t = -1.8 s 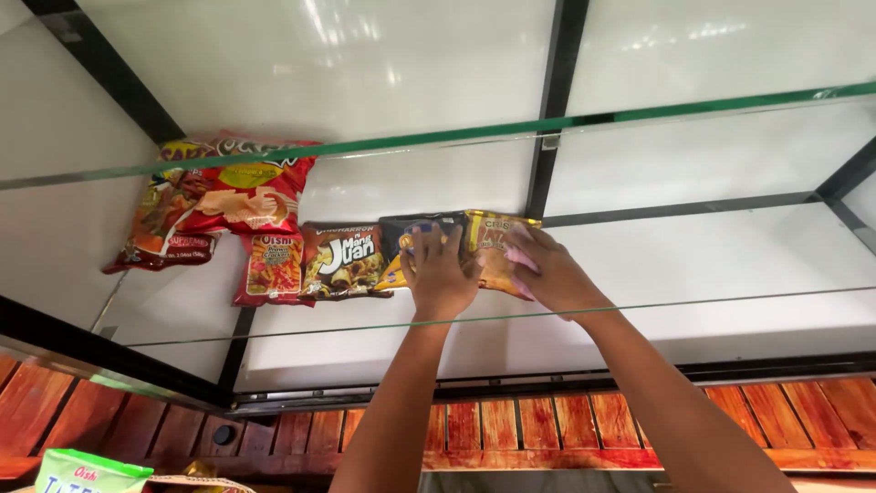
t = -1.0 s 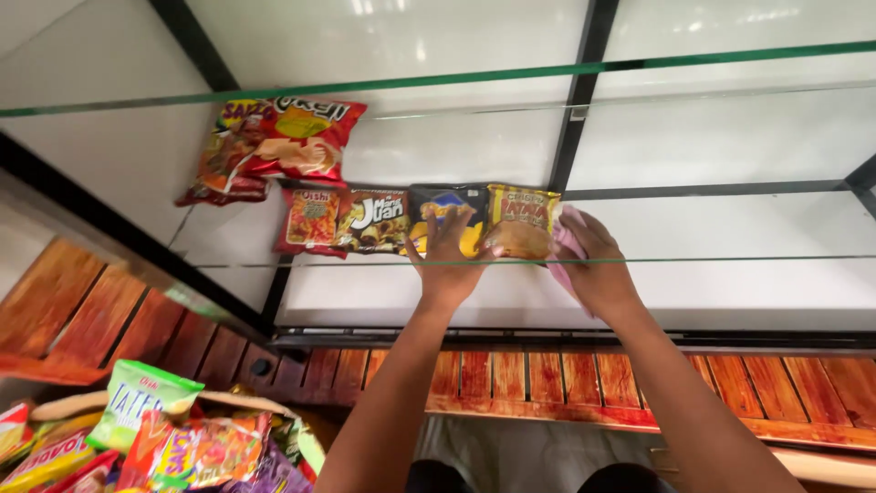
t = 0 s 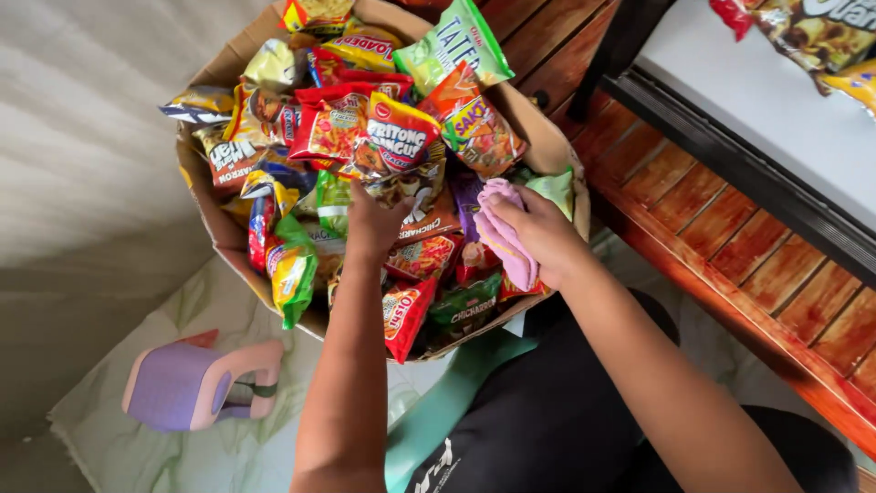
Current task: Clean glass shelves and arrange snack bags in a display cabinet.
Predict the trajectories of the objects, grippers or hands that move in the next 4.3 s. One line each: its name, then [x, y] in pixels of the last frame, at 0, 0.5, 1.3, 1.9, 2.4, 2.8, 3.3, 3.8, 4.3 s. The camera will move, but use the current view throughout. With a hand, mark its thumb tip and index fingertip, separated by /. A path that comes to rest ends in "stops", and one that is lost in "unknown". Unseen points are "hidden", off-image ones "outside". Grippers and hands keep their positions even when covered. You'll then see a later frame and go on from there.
pink cleaning cloth: [504, 230] [529, 200] [566, 190] [565, 164] [654, 202] [659, 218] [635, 177] [639, 209] [683, 191]
brown Mang Juan chicharron bag: [418, 203] [440, 202] [525, 180] [552, 244] [580, 172] [568, 187] [583, 225] [559, 200] [574, 206]
left hand: [412, 200]/[357, 176] [439, 182]/[427, 162] [507, 177]/[539, 168] [557, 214]/[555, 187] [532, 216]/[538, 176] [591, 233]/[574, 193] [591, 269]/[585, 209] [571, 219]/[566, 193] [583, 225]/[569, 190]
right hand: [495, 200]/[486, 193] [537, 162]/[533, 154] [564, 194]/[590, 153] [555, 169]/[568, 134] [674, 164]/[665, 155] [664, 192]/[688, 176] [655, 143]/[632, 125] [636, 186]/[649, 163] [701, 162]/[695, 132]

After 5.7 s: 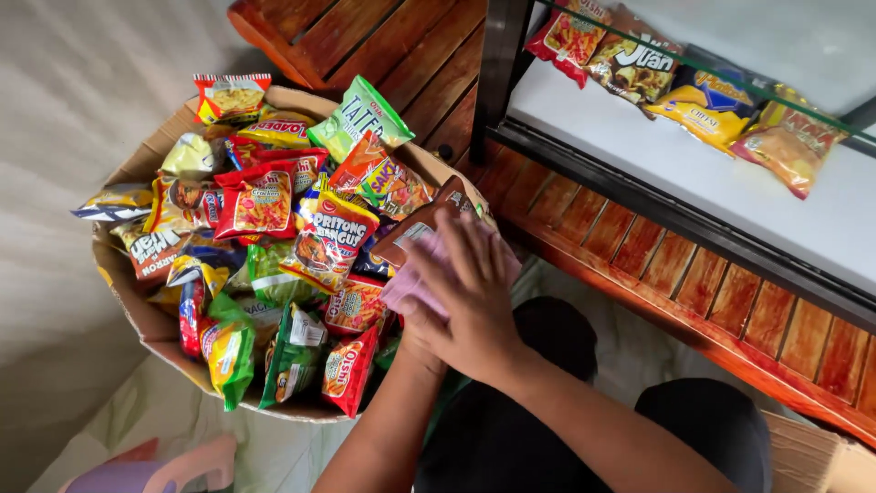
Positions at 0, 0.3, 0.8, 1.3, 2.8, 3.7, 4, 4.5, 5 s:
pink cleaning cloth: [435, 271] [475, 224] [486, 305] [660, 254] [737, 51] [765, 89] [695, 134] [474, 207] [410, 204]
brown Mang Juan chicharron bag: [435, 233] [456, 250] [455, 239] [568, 190] [696, 3] [675, 17] stops
red and yellow Pritong Bangus bag: [330, 240] [330, 240] [330, 240] [330, 240] [330, 240] [330, 240] [330, 240] [344, 206] [376, 187]
left hand: [423, 243]/[462, 210] [415, 235]/[473, 211] [419, 223]/[465, 218] [563, 210]/[552, 176] outside [658, 32]/outside [633, 99]/[629, 56] [367, 206]/[339, 186] [377, 208]/[332, 200]
right hand: [405, 295]/[418, 228] [473, 196]/[469, 166] [478, 291]/[492, 244] [661, 226]/[668, 189] [738, 21]/outside [775, 58]/[807, 20] [701, 102]/[746, 80] [504, 156]/[474, 166] [425, 174]/[403, 169]

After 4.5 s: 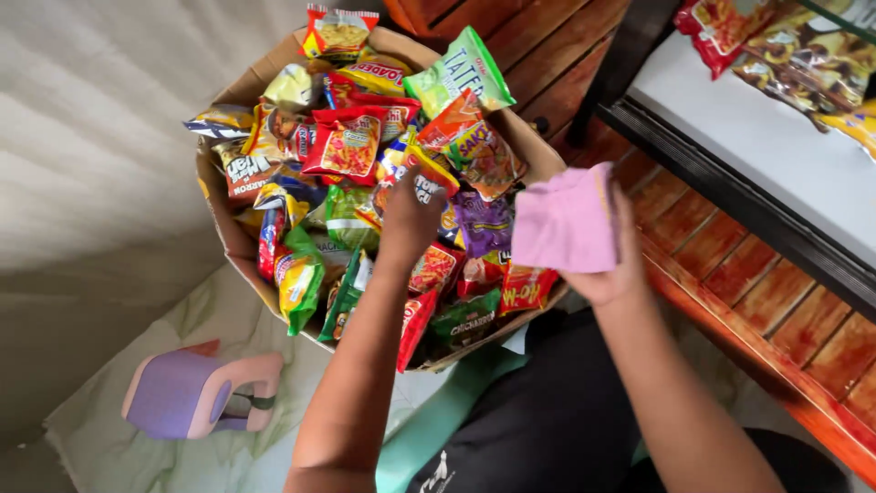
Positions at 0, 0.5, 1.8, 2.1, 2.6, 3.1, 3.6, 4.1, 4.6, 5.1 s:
pink cleaning cloth: [565, 222] [490, 202] [592, 182] [589, 209] [524, 216] [491, 283] [594, 258] [655, 213] [534, 214] [536, 220]
red and yellow Pritong Bangus bag: [411, 186] [450, 176] [537, 237] [528, 231] [493, 198] [472, 229] [520, 196] [522, 208] [521, 192] [492, 196]
left hand: [443, 193]/[420, 166] [453, 198]/[409, 179] [536, 195]/[561, 186] [502, 187]/[504, 186] [487, 183]/[538, 177] [446, 187]/[483, 187] [546, 210]/[541, 194] [529, 197]/[521, 183] [559, 232]/[547, 182] [514, 207]/[517, 185]
right hand: [615, 174]/[577, 177] [515, 174]/[491, 163] [618, 157]/[576, 152] [583, 200]/[587, 190] [521, 240]/[548, 184] [483, 302]/[502, 236] [591, 229]/[607, 206] [630, 222]/[648, 188] [521, 230]/[534, 183] [524, 234]/[563, 198]

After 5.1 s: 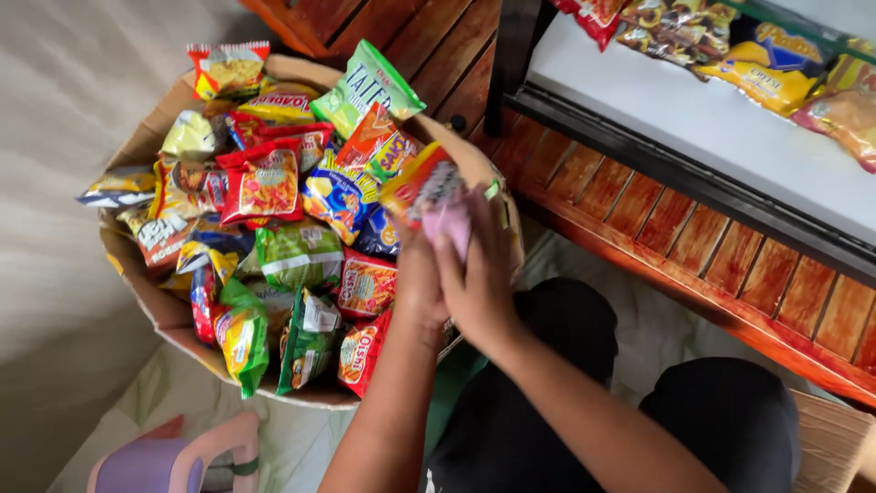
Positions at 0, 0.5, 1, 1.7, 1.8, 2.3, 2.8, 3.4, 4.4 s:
pink cleaning cloth: [450, 222] [517, 200] [524, 169] [468, 232] [503, 215] [516, 215] [568, 240] outside outside
red and yellow Pritong Bangus bag: [428, 199] [451, 198] [490, 242] [442, 214] [455, 215] [456, 210] [518, 226] outside outside
left hand: [430, 212]/[429, 190] [456, 209]/[439, 176] [484, 230]/[475, 189] [457, 231]/[444, 197] [460, 230]/[444, 194] [441, 212]/[438, 191] [499, 201]/[503, 183] outside outside
right hand: [442, 238]/[470, 194] [523, 182]/[510, 174] [542, 143]/[522, 141] [468, 236]/[480, 192] [506, 202]/[502, 193] [518, 200]/[514, 200] [594, 204]/[568, 205] outside outside

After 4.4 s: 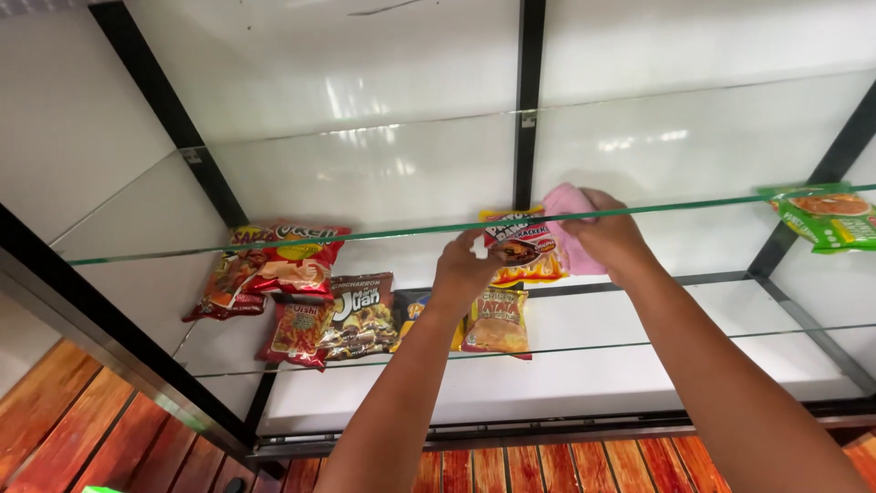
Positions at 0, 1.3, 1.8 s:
pink cleaning cloth: [572, 227] [579, 251] [411, 394]
left hand: [503, 252]/[484, 228] [508, 279]/[479, 241] [357, 419]/[353, 396]
right hand: [561, 224]/[563, 203] [568, 246]/[567, 214] [394, 393]/[383, 362]

